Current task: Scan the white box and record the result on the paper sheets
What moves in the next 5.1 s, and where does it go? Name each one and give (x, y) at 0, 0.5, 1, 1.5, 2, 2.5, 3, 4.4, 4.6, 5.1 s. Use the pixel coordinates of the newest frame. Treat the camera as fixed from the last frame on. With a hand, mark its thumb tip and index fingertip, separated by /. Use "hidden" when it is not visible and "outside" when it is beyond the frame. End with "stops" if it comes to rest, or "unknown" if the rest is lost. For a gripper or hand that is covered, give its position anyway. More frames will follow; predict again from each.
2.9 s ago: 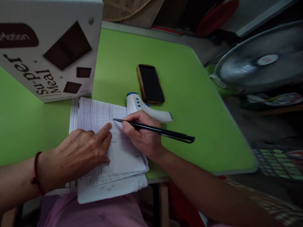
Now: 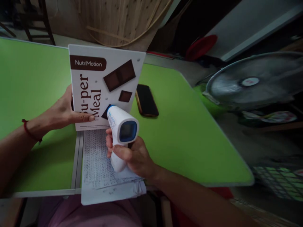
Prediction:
white NutriMotion meal box: (104, 90) (104, 89) (103, 89) (103, 89) (81, 72) (76, 78) (80, 79) stops
black pen: (118, 143) (118, 143) (118, 143) (118, 143) (118, 143) (118, 143) (117, 143) (152, 138) stops
white and blue infrared thermometer: (120, 136) (121, 135) (120, 136) (120, 136) (147, 122) (144, 123) (146, 121) stops
left hand: (99, 112)/(94, 88) (97, 111)/(94, 87) (98, 119)/(94, 92) (100, 112)/(97, 97) (81, 104)/(77, 83) (74, 102)/(73, 85) (82, 115)/(85, 96) (107, 153)/(106, 144) stops
right hand: (108, 148)/(110, 142) (109, 147)/(112, 144) (108, 146)/(113, 144) (108, 147)/(113, 143) (145, 131)/(138, 114) (141, 133)/(136, 117) (124, 130)/(114, 134) (125, 131)/(125, 133) (125, 131)/(125, 134) (127, 130)/(127, 134)

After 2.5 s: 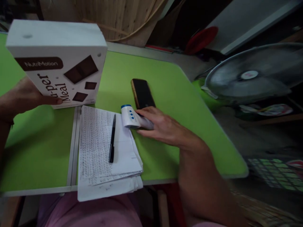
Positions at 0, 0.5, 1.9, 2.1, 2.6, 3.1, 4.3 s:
black pen: (113, 139) (113, 140) (146, 134) (146, 134) (148, 134) (148, 134) (151, 134)
left hand: (66, 100)/(65, 82) (73, 113)/(75, 94) (102, 150)/(101, 141) stops
right hand: (136, 130)/(131, 113) (118, 127)/(108, 131) (119, 128)/(119, 130) (120, 128)/(120, 131) (121, 127)/(121, 130) (122, 128)/(121, 131) (124, 127)/(124, 131)

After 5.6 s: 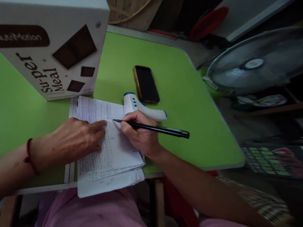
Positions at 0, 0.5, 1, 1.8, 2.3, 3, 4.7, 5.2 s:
white NutriMotion meal box: (60, 60) (60, 60) (56, 60) (71, 73) (70, 75) (69, 72) (59, 59) (60, 58)
black pen: (151, 127) (117, 132) (113, 133) stops
white and blue infrared thermometer: (142, 108) (142, 108) (139, 109) (113, 126) (97, 126) (98, 127) (139, 111) (141, 110)
left hand: (98, 142)/(98, 136) (98, 128)/(106, 114) (41, 72)/(42, 44) (63, 92)/(69, 78) (65, 100)/(76, 89) (65, 102)/(77, 89) (57, 89)/(51, 65) unknown
right hand: (124, 121)/(124, 125) (124, 124)/(113, 116) (144, 115)/(140, 98) (100, 144)/(101, 135) (84, 143)/(92, 137) (85, 142)/(94, 139) (139, 118)/(133, 103) (139, 116)/(134, 104)

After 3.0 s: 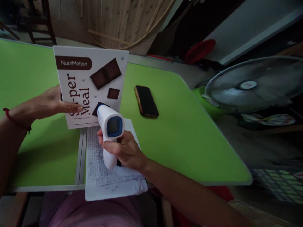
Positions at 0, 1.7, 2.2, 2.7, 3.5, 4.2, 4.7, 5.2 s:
white NutriMotion meal box: (91, 90) (82, 80) stops
black pen: (120, 142) (120, 142) (120, 142) (120, 145) (157, 140) stops
white and blue infrared thermometer: (110, 132) (144, 123) (145, 122) (148, 121) stops
left hand: (86, 110)/(94, 102) (78, 100)/(74, 83) unknown
right hand: (99, 145)/(106, 143) (144, 129)/(139, 115) (144, 127)/(139, 116) (130, 133)/(124, 134) (129, 131)/(128, 133) stops

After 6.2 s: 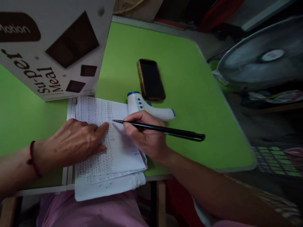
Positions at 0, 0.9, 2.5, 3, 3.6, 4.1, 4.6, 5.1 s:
white NutriMotion meal box: (55, 54) (55, 54) (55, 54) (55, 59) (62, 59) (68, 74) (72, 78) (72, 78)
black pen: (159, 129) (161, 128) (107, 153) stops
right hand: (126, 123)/(126, 125) (128, 122)/(127, 126) (121, 129)/(104, 126) (145, 117)/(139, 102) (142, 113)/(144, 99) unknown

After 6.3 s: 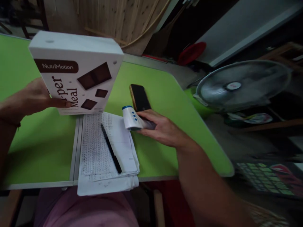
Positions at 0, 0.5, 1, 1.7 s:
black pen: (111, 149) (111, 149) (114, 148) (152, 137)
white and blue infrared thermometer: (138, 121) (136, 117) (139, 111) (139, 111)
left hand: (73, 106)/(76, 88) (68, 106)/(76, 90) (96, 127)/(101, 122) (100, 154)/(104, 138)
right hand: (136, 128)/(132, 115) (138, 126)/(132, 110) (115, 136)/(106, 136) (122, 130)/(122, 129)

